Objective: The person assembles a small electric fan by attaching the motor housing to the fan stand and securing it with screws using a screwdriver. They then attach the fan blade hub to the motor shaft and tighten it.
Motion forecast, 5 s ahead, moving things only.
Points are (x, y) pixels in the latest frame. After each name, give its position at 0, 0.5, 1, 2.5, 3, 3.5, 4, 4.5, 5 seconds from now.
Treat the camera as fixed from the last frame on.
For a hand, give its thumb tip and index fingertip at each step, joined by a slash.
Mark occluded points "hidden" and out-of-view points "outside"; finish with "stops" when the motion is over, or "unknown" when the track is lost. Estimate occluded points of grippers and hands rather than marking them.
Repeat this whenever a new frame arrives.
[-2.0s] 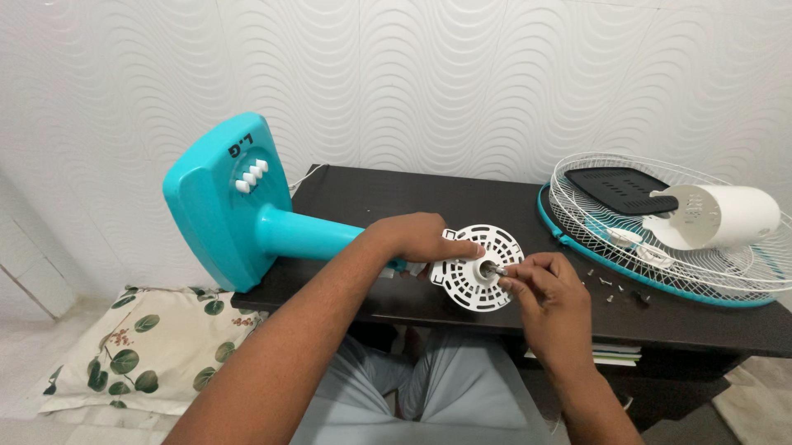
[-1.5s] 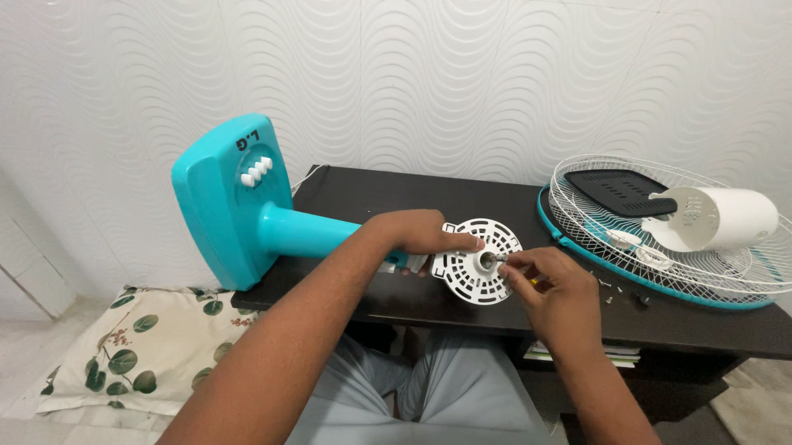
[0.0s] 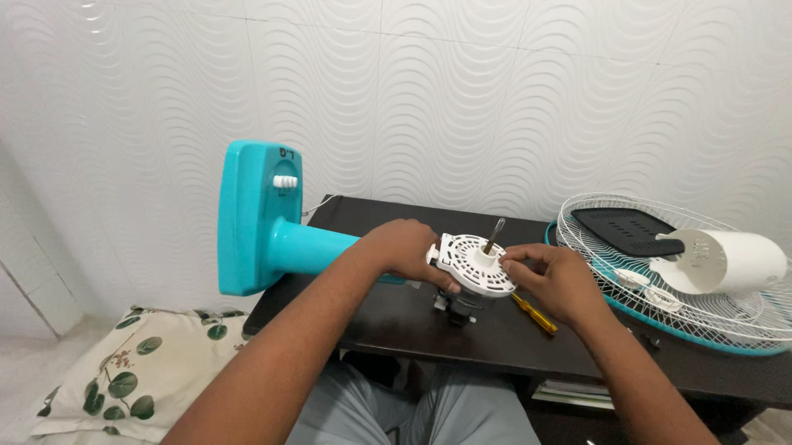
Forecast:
small metal screw: (501, 261) (506, 278) (505, 289) (505, 279) (503, 278) hidden hidden hidden hidden
left hand: (454, 301)/(429, 266) (440, 292)/(428, 268) (442, 323)/(428, 268) (456, 317)/(429, 265) (455, 319)/(429, 265) (448, 299)/(427, 263) (444, 324)/(428, 263) (455, 320)/(428, 261) (445, 310)/(429, 261)
right hand: (509, 270)/(509, 265) (507, 288)/(510, 279) (507, 303)/(515, 293) (508, 289)/(515, 278) (506, 289)/(516, 276) (507, 293)/(515, 282) stops

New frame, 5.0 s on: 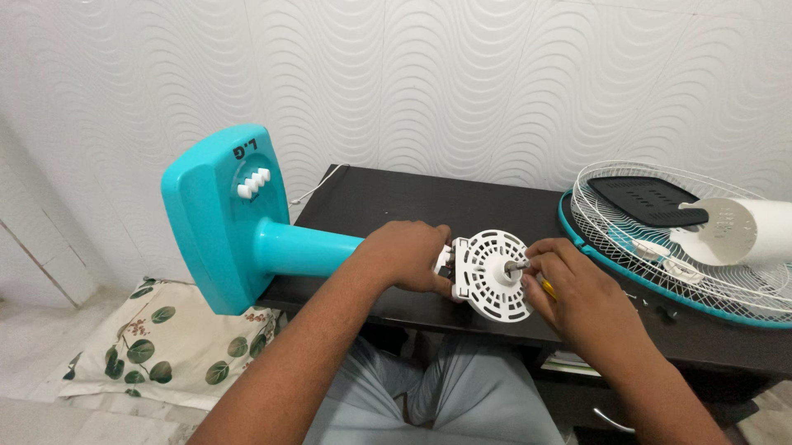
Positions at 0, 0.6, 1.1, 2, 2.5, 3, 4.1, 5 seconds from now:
left hand: (453, 302)/(435, 249) (482, 274)/(438, 251) (487, 274)/(432, 263) (487, 287)/(426, 270) stops
right hand: (523, 287)/(536, 272) (517, 285)/(529, 268) (526, 287)/(536, 274) (533, 276)/(536, 273) (522, 320)/(514, 321) (515, 317)/(508, 320) (533, 283)/(533, 276) (522, 282)/(525, 274)

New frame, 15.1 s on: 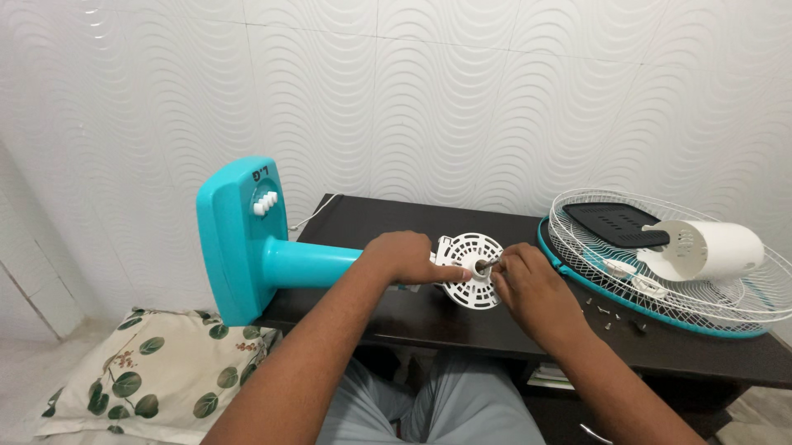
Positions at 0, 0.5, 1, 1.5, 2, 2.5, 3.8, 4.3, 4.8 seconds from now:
left hand: (468, 283)/(417, 282) (467, 283)/(415, 281) (467, 286)/(417, 277) (467, 280)/(418, 276) (466, 281)/(413, 284) (467, 282)/(415, 281) (467, 285)/(411, 284) (471, 301)/(418, 281) (469, 297)/(417, 277)
right hand: (492, 278)/(502, 269) (496, 286)/(500, 270) (496, 285)/(498, 276) (491, 284)/(498, 272) (497, 290)/(501, 276) (496, 289)/(502, 278) (497, 290)/(503, 279) (495, 299)/(507, 292) (501, 292)/(507, 288)

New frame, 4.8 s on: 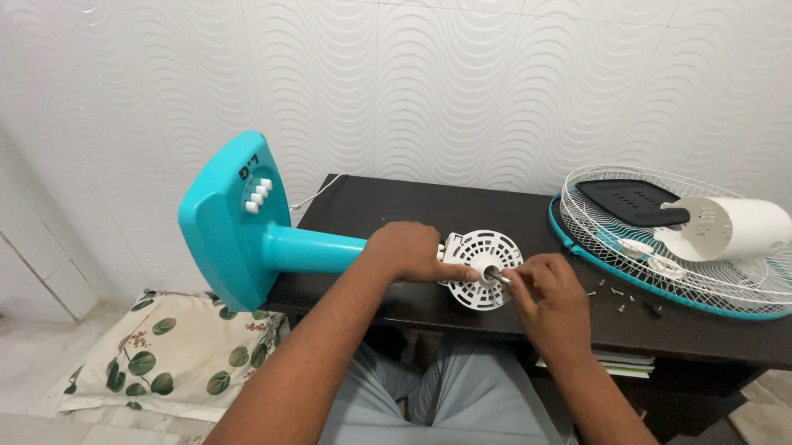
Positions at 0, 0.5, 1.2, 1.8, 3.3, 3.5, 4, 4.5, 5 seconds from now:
yellow-handled screwdriver: (534, 288) (537, 290) (546, 309) (538, 307) (534, 308) (531, 309) (529, 312) (521, 308) (525, 301)
left hand: (476, 286)/(422, 265) (462, 264)/(424, 264) (470, 288)/(421, 261) (472, 287)/(419, 264) (475, 287)/(420, 264) (474, 288)/(421, 264) stops
right hand: (510, 280)/(516, 276) (535, 295)/(543, 288) (538, 313)/(546, 298) (532, 312)/(539, 302) (529, 310)/(533, 296) (524, 312)/(534, 298) (524, 321)/(539, 308) (528, 310)/(539, 310) (537, 301)/(543, 314)

